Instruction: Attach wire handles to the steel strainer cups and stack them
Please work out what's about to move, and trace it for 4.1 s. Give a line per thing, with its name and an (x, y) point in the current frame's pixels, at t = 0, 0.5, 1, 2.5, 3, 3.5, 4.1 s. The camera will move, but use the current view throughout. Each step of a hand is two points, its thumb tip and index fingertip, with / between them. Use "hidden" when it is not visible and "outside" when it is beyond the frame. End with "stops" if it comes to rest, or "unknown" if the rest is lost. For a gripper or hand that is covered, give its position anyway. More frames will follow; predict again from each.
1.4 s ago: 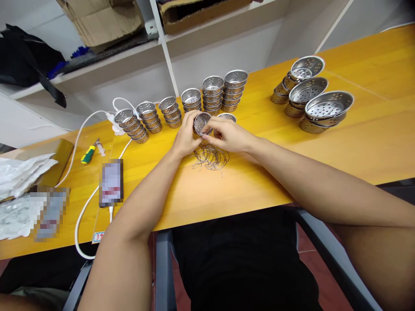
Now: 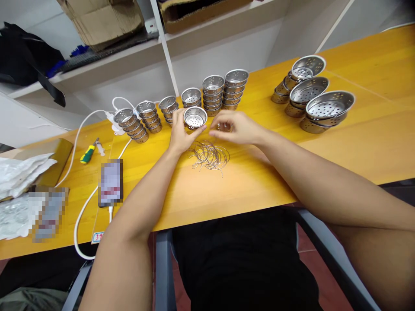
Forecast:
perforated steel strainer cup: (195, 118) (197, 117) (204, 122) (206, 123) (205, 124) (207, 124) (208, 127)
perforated steel strainer cup: (224, 126) (216, 126) (206, 133) stops
perforated steel strainer cup: (308, 67) (308, 67) (308, 67) (308, 67) (308, 67) (309, 65) (217, 88)
left hand: (205, 130)/(190, 109) (204, 128)/(192, 110) (208, 134)/(198, 115) (205, 133)/(202, 115) (207, 136)/(200, 115) (207, 136)/(199, 115) (206, 131)/(187, 101)
right hand: (208, 135)/(211, 132) (210, 137)/(212, 110) (207, 134)/(205, 115) (206, 129)/(205, 118) (279, 70)/(290, 48) (282, 78)/(290, 61) (216, 116)/(216, 104)

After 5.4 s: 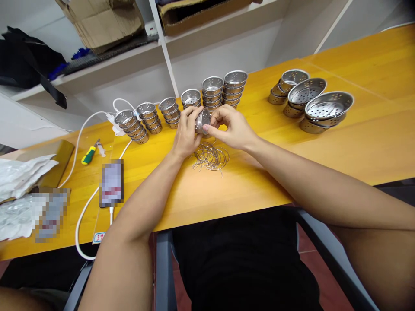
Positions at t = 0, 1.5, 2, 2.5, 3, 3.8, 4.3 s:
perforated steel strainer cup: (202, 122) (204, 117) (206, 118) (206, 119) (206, 118) (209, 118) (209, 112)
perforated steel strainer cup: (307, 92) (307, 92) (307, 92) (307, 92) (307, 92) (307, 92) (315, 86)
left hand: (208, 130)/(202, 107) (205, 130)/(195, 108) (202, 128)/(199, 109) (202, 128)/(199, 109) (202, 126)/(199, 109) (208, 135)/(198, 112) (203, 132)/(196, 116)
right hand: (199, 128)/(211, 127) (209, 124)/(209, 110) (210, 123)/(207, 113) (208, 123)/(209, 113) (206, 123)/(209, 114) (254, 108)/(280, 76) (256, 108)/(290, 74)

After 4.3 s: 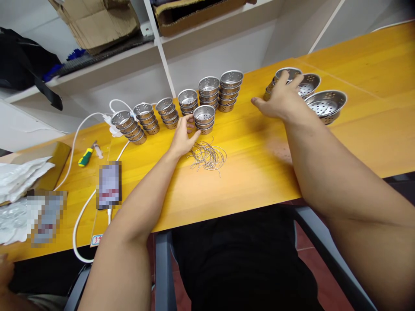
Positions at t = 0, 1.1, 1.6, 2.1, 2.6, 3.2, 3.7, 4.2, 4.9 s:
perforated steel strainer cup: (204, 115) (204, 115) (204, 115) (204, 115) (204, 115) (204, 115) (203, 115) (200, 125) (203, 127)
perforated steel strainer cup: (306, 86) (191, 122) (197, 124) (197, 123) (198, 124) (183, 116) (179, 113) (195, 112) (199, 113)
left hand: (200, 133)/(193, 116) (201, 133)/(185, 103) (204, 137)/(195, 112) (205, 133)/(197, 110) (203, 133)/(198, 111) (195, 126)/(174, 105) (190, 121)/(173, 105) (200, 127)/(191, 105) (195, 122)/(190, 104)
right hand: (252, 108)/(285, 73) (198, 146)/(186, 120) (200, 139)/(197, 128) (199, 137)/(197, 128) (200, 137)/(205, 135) (206, 145)/(210, 137) (206, 125)/(210, 109) (202, 125)/(201, 105) (204, 122)/(203, 105)

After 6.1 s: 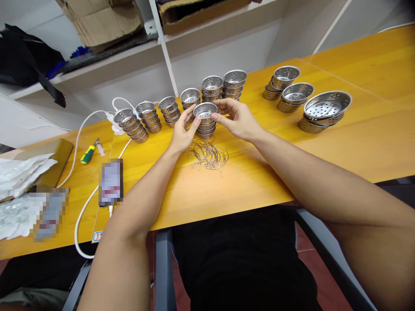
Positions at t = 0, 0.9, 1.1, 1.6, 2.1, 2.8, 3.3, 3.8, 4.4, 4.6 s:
perforated steel strainer cup: (206, 112) (205, 112) (204, 113) (205, 112) (205, 111) (205, 111) (207, 106) stops
perforated steel strainer cup: (298, 93) (298, 93) (298, 93) (304, 91) (275, 85) (244, 102) (247, 80) (201, 122) (203, 126) (204, 126)
perforated steel strainer cup: (289, 106) (289, 106) (289, 106) (276, 100) (267, 96) (238, 114) (241, 111) stops
left hand: (198, 121)/(198, 104) (199, 120)/(198, 105) (202, 124)/(192, 103) (203, 129)/(192, 107) (207, 134)/(195, 109) (206, 133)/(194, 110) (203, 130)/(191, 110) (210, 136)/(200, 108) (212, 138)/(204, 112) (213, 137)/(204, 111)
right hand: (210, 119)/(208, 107) (209, 121)/(207, 109) (217, 108)/(215, 101) (260, 104)/(281, 77) (250, 101)/(272, 71) (226, 110)/(238, 90) (236, 96)/(235, 69) (203, 140)/(196, 140) (209, 138)/(208, 134) (208, 136)/(205, 134)

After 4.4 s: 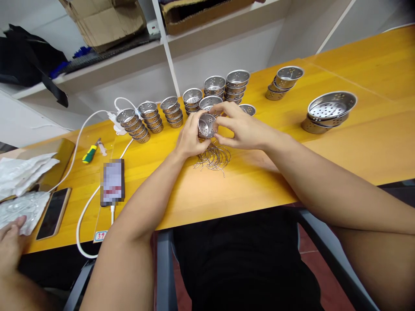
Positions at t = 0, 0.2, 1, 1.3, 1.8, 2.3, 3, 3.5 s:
perforated steel strainer cup: (207, 126) (207, 126) (190, 117) (186, 113) (209, 107) (218, 97) (217, 108) (216, 108)
left hand: (214, 138)/(207, 112) (215, 137)/(207, 111) (201, 127)/(183, 103) (194, 123)/(176, 102) (211, 131)/(194, 100) (211, 131)/(199, 108) (212, 130)/(203, 100) (213, 128)/(204, 98)
right hand: (212, 138)/(211, 134) (211, 136)/(208, 134) (213, 135)/(214, 129) (210, 156)/(208, 151) (209, 123)/(208, 116) (214, 112)/(216, 104) (216, 118)/(219, 112) (218, 114)/(211, 99)

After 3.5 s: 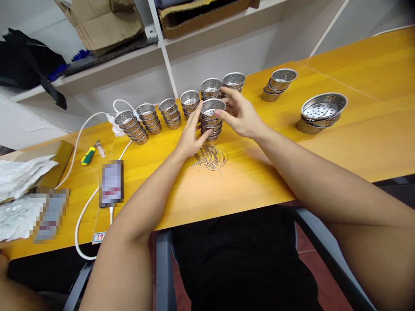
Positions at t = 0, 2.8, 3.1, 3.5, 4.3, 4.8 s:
perforated steel strainer cup: (213, 110) (211, 97) stops
perforated steel strainer cup: (283, 78) (262, 78) (209, 115) (202, 126) (201, 126) (185, 116)
left hand: (210, 129)/(201, 100) (206, 134)/(209, 129) (213, 136)/(200, 107) (210, 138)/(204, 115) (209, 136)/(203, 116) (196, 126)/(180, 107)
right hand: (214, 115)/(208, 101) (254, 89)/(253, 90) (205, 128)/(209, 128) (208, 139)/(206, 140) (203, 137)/(209, 134) (208, 154)/(209, 149)

